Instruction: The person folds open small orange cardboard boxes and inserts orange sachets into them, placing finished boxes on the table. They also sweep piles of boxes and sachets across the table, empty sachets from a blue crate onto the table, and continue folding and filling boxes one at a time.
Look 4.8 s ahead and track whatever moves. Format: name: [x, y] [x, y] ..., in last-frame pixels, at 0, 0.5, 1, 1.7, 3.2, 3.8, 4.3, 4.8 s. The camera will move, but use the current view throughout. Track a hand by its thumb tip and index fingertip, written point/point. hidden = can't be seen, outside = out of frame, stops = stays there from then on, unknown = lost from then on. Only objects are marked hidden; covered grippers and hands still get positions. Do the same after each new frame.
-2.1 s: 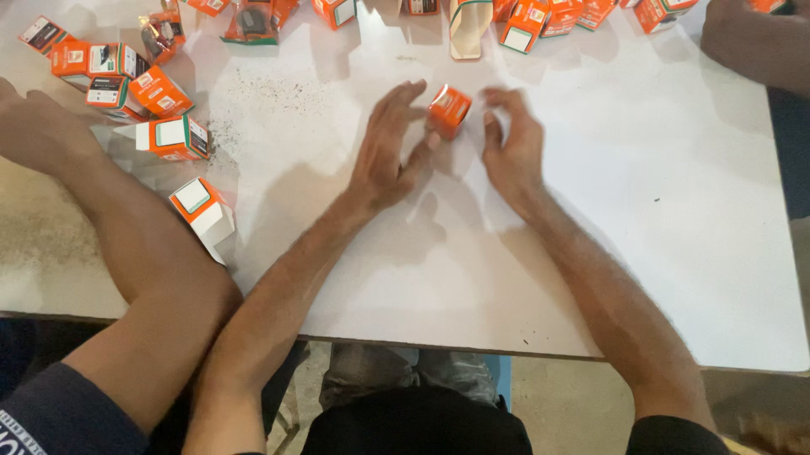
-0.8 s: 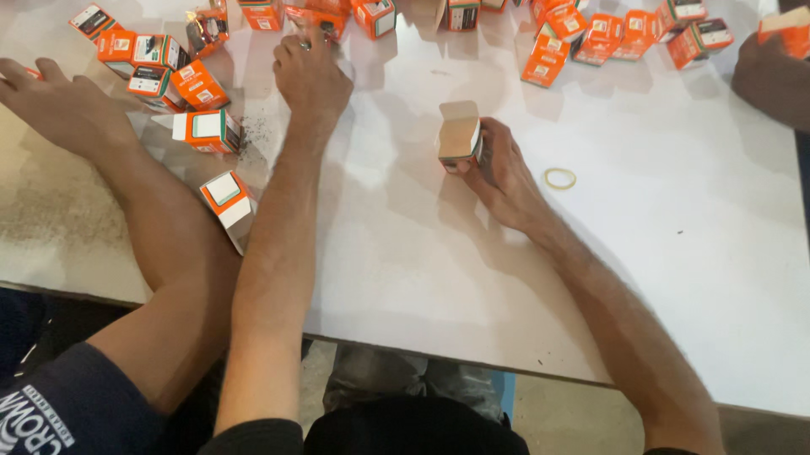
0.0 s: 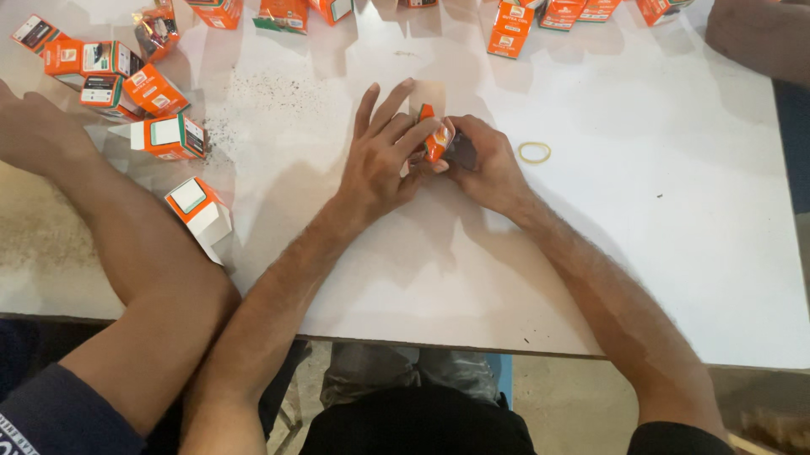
small orange box: [437, 142] [427, 137] [422, 136] [427, 143] [567, 51] stops
orange sachet: [281, 15] [281, 15] [281, 15] [281, 15] [281, 15] outside [392, 105] [424, 130]
small orange box: hidden hidden hidden hidden outside [430, 124] [442, 135] [438, 140]
left hand: [438, 164]/[434, 126] [426, 131]/[405, 98] [397, 117]/[422, 122] [431, 169]/[433, 138] [400, 17]/outside [313, 7]/outside [404, 125]/[384, 121] [433, 142]/[424, 126]
right hand: [437, 166]/[440, 124] [431, 169]/[434, 123] [437, 166]/[425, 114] [438, 166]/[450, 129] [459, 115]/[487, 68] [424, 151]/[441, 98] [431, 160]/[435, 127] [425, 166]/[432, 130]

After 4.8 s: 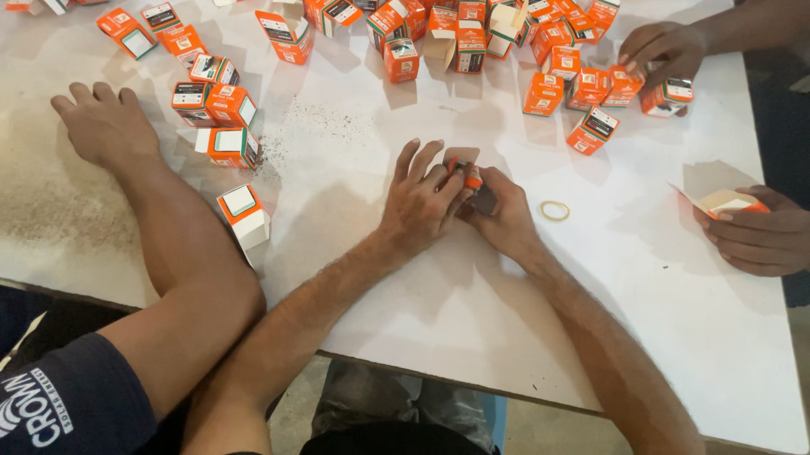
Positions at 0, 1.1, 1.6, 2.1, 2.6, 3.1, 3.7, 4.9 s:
orange sachet: [468, 179] [443, 163] hidden hidden hidden hidden hidden hidden
small orange box: [471, 190] [461, 176] [452, 187] [458, 187] [456, 182] [462, 184] [507, 121] [572, 88]
left hand: [470, 191]/[464, 176] [461, 169]/[451, 160] [452, 169]/[443, 173] [445, 188]/[462, 168] [448, 196]/[455, 182] [454, 211]/[457, 200] [431, 174]/[422, 137] [462, 231]/[452, 190]
right hand: [456, 210]/[466, 180] [457, 203]/[463, 155] [457, 207]/[461, 176] [455, 207]/[475, 176] [459, 206]/[481, 177] [462, 207]/[481, 174] [481, 147]/[502, 109] unknown

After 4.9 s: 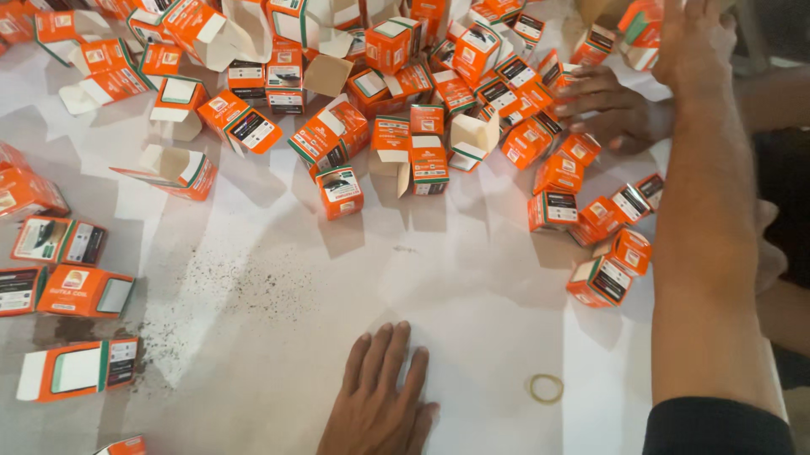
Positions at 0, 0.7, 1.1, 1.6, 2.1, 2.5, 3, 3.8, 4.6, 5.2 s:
bundle of flat orange boxes: hidden [658, 24] [578, 162] [581, 308] [471, 408] [471, 408] [471, 408] [471, 408] hidden hidden
orange sachet: hidden hidden hidden [298, 271] [348, 347] [335, 389] [311, 404] [397, 434] [383, 398] hidden
small orange box: hidden hidden hidden [237, 226] [237, 226] [256, 188] [483, 335] [404, 432] [387, 403] [400, 433]
left hand: [434, 411]/[418, 354] [439, 413]/[424, 357] [431, 412]/[425, 362] [353, 331]/[315, 291] [363, 361]/[339, 324] [323, 411]/[330, 364] [290, 377]/[332, 333] [401, 450]/[400, 410] [380, 374]/[375, 367] [390, 427]/[402, 407]

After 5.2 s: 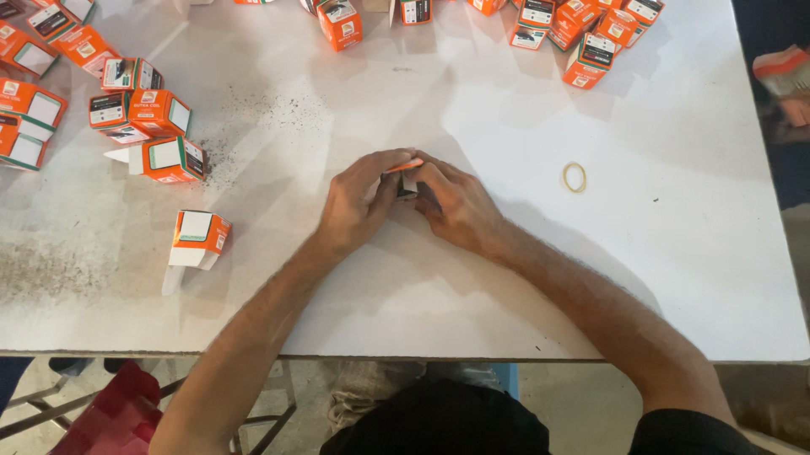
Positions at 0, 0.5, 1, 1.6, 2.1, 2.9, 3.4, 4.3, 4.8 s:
small orange box: [589, 61] [589, 61] [589, 61] [688, 57] hidden hidden hidden hidden hidden
small orange box: [406, 178] [406, 180] [468, 54] [575, 27] outside hidden hidden hidden hidden
orange box with open flap: [197, 239] [197, 239] [197, 239] [197, 239] [197, 239] [178, 196] [273, 84] stops
orange box with open flap: [171, 158] [171, 158] [171, 158] [171, 158] [171, 158] [200, 101] hidden hidden hidden
small orange box: [158, 112] [158, 112] [158, 112] [158, 112] [158, 112] [158, 112] [158, 112] [296, 134] [285, 147]
small orange box: [110, 114] [110, 114] [110, 114] [110, 114] [110, 114] [110, 114] [110, 114] [316, 228] [296, 234]
small orange box: [130, 75] [130, 75] [130, 75] [130, 75] [130, 75] [130, 75] [130, 75] [318, 186] [264, 218]
left hand: [399, 176]/[405, 155] [402, 200]/[400, 190] [375, 186]/[354, 149] [374, 187]/[351, 143] [324, 258]/[302, 222] [226, 211]/[166, 166] [270, 109]/[203, 51] [283, 163]/[245, 110] unknown
right hand: [416, 205]/[416, 176] [419, 201]/[421, 163] [453, 72]/[471, 34] [569, 54]/outside outside [225, 211]/[147, 165] [335, 25]/outside [313, 239]/[275, 142] [279, 259]/[232, 214]

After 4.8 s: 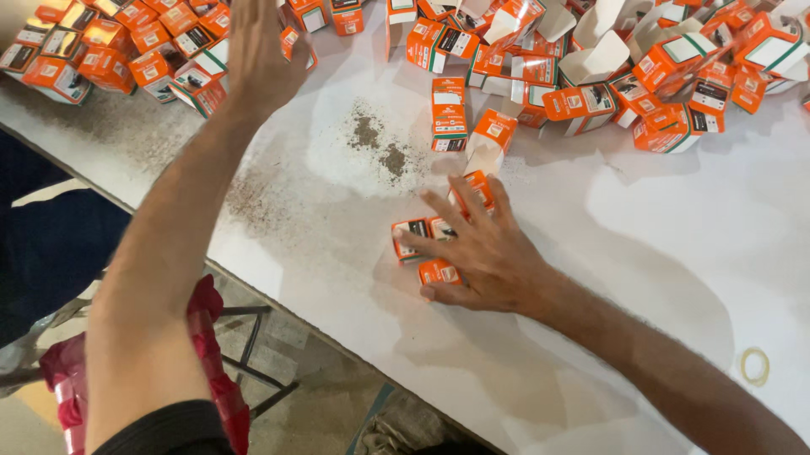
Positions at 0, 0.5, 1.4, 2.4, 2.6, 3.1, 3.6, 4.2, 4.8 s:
small orange box: [472, 193] [472, 213] [727, 289] hidden hidden hidden hidden hidden hidden
small orange box: [438, 272] [440, 293] [665, 365] hidden hidden hidden hidden hidden hidden
small orange box: [411, 239] [409, 260] [612, 326] hidden hidden hidden hidden hidden hidden
small orange box: hidden hidden hidden hidden outside [482, 217] [746, 225] hidden hidden
right hand: [420, 291]/[405, 232] [424, 309]/[403, 258] [632, 377]/[655, 319] [568, 325]/[579, 273] [569, 325]/[580, 275] [519, 321]/[568, 248] [731, 244]/[784, 218] [476, 231]/[481, 177] [211, 154]/[162, 92]

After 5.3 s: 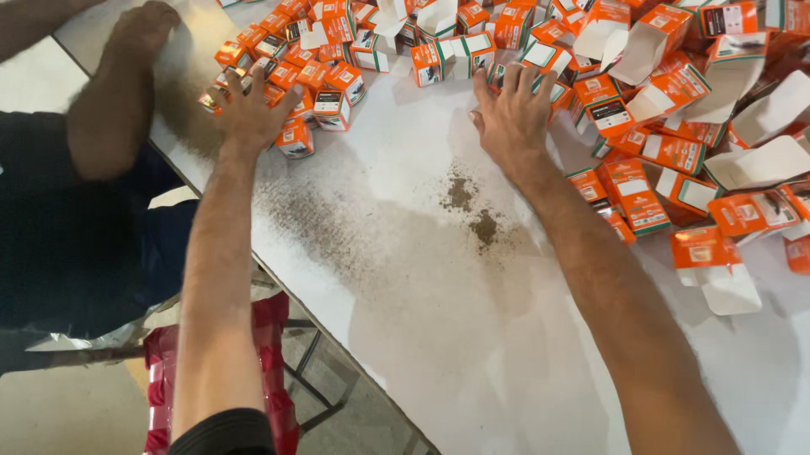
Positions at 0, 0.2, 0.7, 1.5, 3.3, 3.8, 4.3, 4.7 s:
bunch of small orange boxes: [289, 107] [320, 133] [364, 176] [465, 302] hidden hidden hidden hidden
bunch of small orange boxes: hidden hidden [283, 51] [283, 51] [283, 51] [276, 58] [330, 127] [356, 173]
left hand: [313, 84]/[260, 51] [348, 134]/[310, 88] [383, 176]/[345, 125] [510, 410]/[483, 294] [249, 26]/[212, 1] [289, 0]/outside [333, 131]/[342, 103] [288, 90]/[283, 64]
right hand: [464, 111]/[476, 64] [444, 115]/[459, 64] [346, 102]/[344, 69] [496, 347]/[519, 277] [536, 440]/[526, 410] unknown

